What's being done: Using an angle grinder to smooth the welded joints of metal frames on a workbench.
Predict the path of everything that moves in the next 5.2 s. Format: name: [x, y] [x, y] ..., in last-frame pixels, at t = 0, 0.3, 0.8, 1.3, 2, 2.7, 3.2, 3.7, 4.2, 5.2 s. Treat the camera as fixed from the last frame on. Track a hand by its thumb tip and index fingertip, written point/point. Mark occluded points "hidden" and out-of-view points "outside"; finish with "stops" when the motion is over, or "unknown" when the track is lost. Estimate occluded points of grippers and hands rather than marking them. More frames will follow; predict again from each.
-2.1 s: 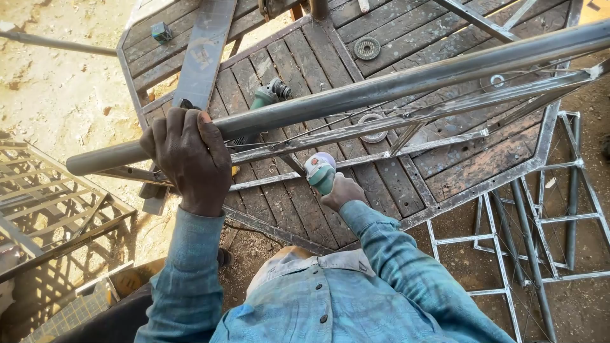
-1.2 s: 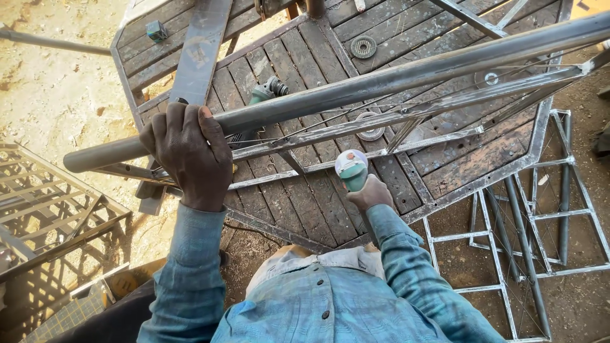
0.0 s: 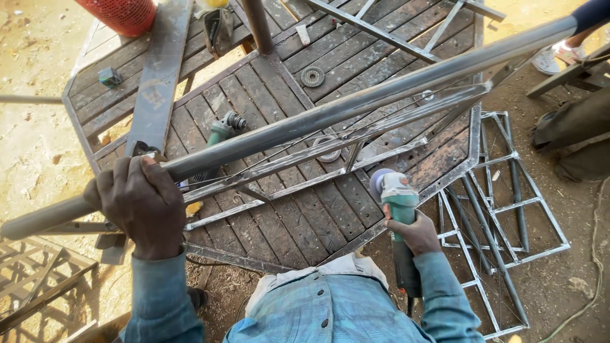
teal and silver angle grinder: [401, 212] [444, 206] [465, 208] [470, 226] [470, 229] [465, 246] [442, 240] [405, 234] [362, 209] [353, 200]
welded metal frame with round tube: [291, 152] [303, 148] [319, 155] [314, 169] [313, 181] [325, 161] [276, 86] [371, 74] [328, 64] [332, 63]
left hand: [144, 160]/[154, 168] [148, 164]/[160, 173] [137, 227]/[122, 203] [45, 231]/[12, 277] [111, 253]/[120, 246] [108, 190]/[149, 202] outside outside [377, 82]/[322, 70] [351, 101]/[325, 39]
right hand: [385, 224]/[394, 217] [425, 216]/[436, 207] [442, 214]/[451, 205] [449, 228]/[461, 220] [448, 232]/[459, 227] [447, 250]/[456, 248] [424, 247]/[430, 240] [393, 249]/[396, 238] [354, 224]/[361, 214] [344, 215]/[357, 208]

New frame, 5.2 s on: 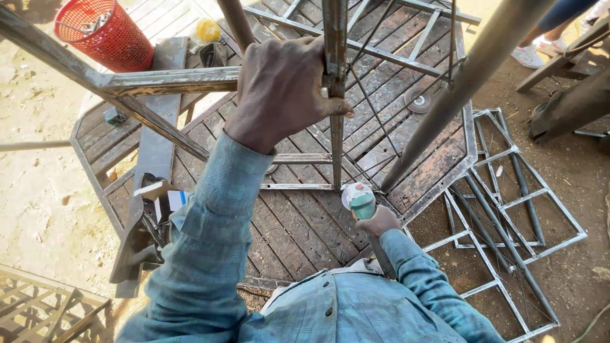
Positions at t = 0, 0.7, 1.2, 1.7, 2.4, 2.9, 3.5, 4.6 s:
teal and silver angle grinder: [364, 210] [367, 209] [367, 207] [367, 206] [379, 210] [375, 209] [375, 210] [368, 207]
welded metal frame with round tube: [335, 81] [338, 76] [338, 76] [337, 72] [339, 67] [335, 65] stops
left hand: [355, 113]/[326, 61] [357, 108]/[310, 77] [358, 107]/[311, 74] [359, 102]/[315, 65] [362, 101]/[317, 60] [363, 97]/[312, 53] stops
right hand: [357, 226]/[368, 217] [358, 226]/[369, 218] [358, 225]/[369, 217] [359, 223]/[369, 218] [368, 226]/[381, 225] [365, 225]/[376, 221] [365, 226]/[377, 221] [361, 223]/[372, 217]

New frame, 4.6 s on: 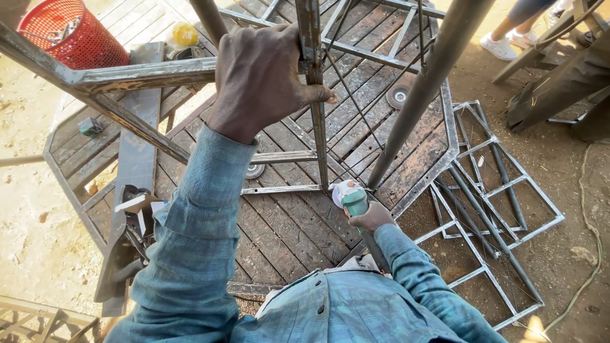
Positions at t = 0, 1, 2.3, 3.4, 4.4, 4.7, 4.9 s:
teal and silver angle grinder: [356, 206] [368, 216] [422, 248] [381, 182] [377, 179] stops
welded metal frame with round tube: [312, 69] [315, 73] [297, 87] [189, 117] [192, 122] [190, 125] [183, 128]
left hand: [340, 100]/[293, 59] [340, 103]/[298, 55] [302, 27]/[272, 72] [61, 45]/[69, 127] [69, 52]/[88, 134] [59, 57]/[81, 138] [53, 64]/[72, 150]
right hand: [350, 222]/[361, 216] [359, 233]/[369, 227] [408, 265]/[417, 256] [368, 186]/[374, 168] [364, 183]/[371, 172] stops

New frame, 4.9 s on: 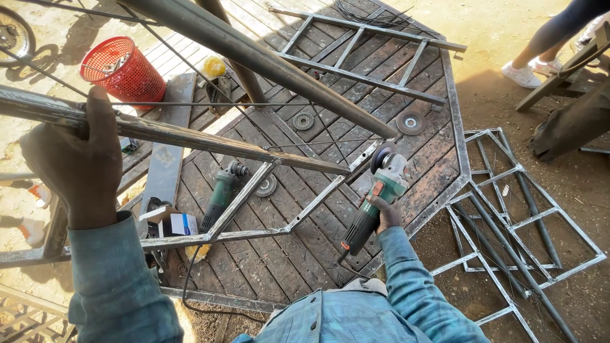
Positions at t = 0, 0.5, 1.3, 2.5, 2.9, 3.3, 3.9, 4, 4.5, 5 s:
left hand: [96, 85]/[103, 153] [90, 87]/[103, 147] [92, 91]/[106, 147] [86, 93]/[98, 160] [87, 94]/[99, 154] [85, 95]/[94, 161] [82, 95]/[93, 159] [81, 96]/[91, 158] [83, 97]/[93, 159] [91, 94]/[100, 159]
right hand: [368, 199]/[374, 189] [370, 199]/[378, 190] [370, 199]/[378, 190] [365, 202]/[372, 190] [364, 204]/[372, 193] [369, 202]/[375, 193] [370, 204]/[377, 193] [371, 203]/[379, 192] [374, 201]/[382, 192] [378, 198]/[388, 188]

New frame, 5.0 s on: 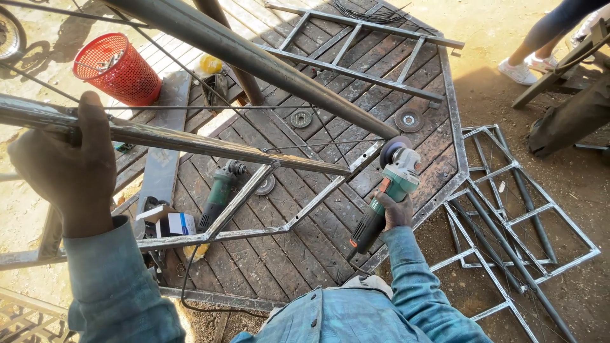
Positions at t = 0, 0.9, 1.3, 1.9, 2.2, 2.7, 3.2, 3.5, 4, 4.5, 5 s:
teal and silver angle grinder: [391, 191] [394, 188] [392, 191] [391, 194] [389, 194] [388, 193] [388, 203] [389, 208] [393, 214] [393, 218] [390, 221]
welded metal frame with round tube: [191, 142] [192, 142] [193, 142] [195, 142] [193, 143] [194, 140] [193, 137] [193, 138] [193, 140] [201, 134] [203, 130]
left hand: [85, 89]/[96, 157] [83, 88]/[95, 150] [89, 88]/[100, 153] [83, 90]/[93, 153] [81, 91]/[98, 150] [90, 85]/[105, 144] [92, 80]/[98, 149] [96, 81]/[103, 149] [102, 88]/[97, 160] [147, 90]/[115, 157] [141, 83]/[111, 147]
right hand: [377, 195]/[388, 184] [376, 192]/[388, 181] [375, 195]/[385, 186] [375, 198]/[384, 189] [372, 200]/[382, 189] [370, 201]/[382, 190] [374, 214]/[382, 201] [375, 221]/[385, 208] [379, 226]/[388, 211] [379, 230]/[387, 218] [377, 233]/[386, 219]

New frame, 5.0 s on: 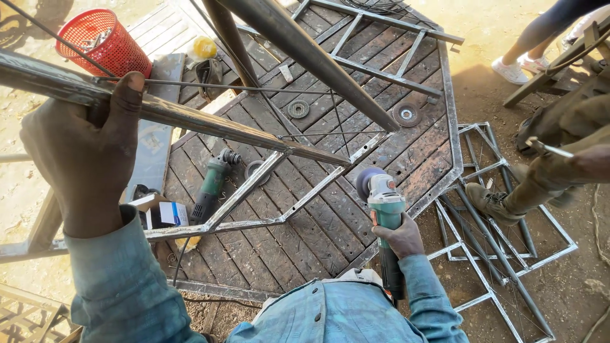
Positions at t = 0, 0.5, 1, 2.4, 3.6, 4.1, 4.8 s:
teal and silver angle grinder: [387, 218] [382, 216] [387, 217] [367, 197] [369, 184] [376, 177] [375, 173]
welded metal frame with round tube: [205, 123] [200, 123] [224, 113] [213, 91] [306, 53] [336, 46] [341, 50]
left hand: [140, 70]/[107, 138] [123, 81]/[89, 148] [168, 88]/[148, 145] [148, 59]/[151, 90] [285, 94]/[253, 97] [310, 79]/[284, 77] [319, 82]/[290, 78]
right hand: [374, 230]/[382, 216] [368, 229]/[376, 216] [373, 230]/[381, 216] [353, 212]/[359, 194] [353, 194]/[360, 178] [372, 172]/[367, 168] [366, 167]/[369, 161]

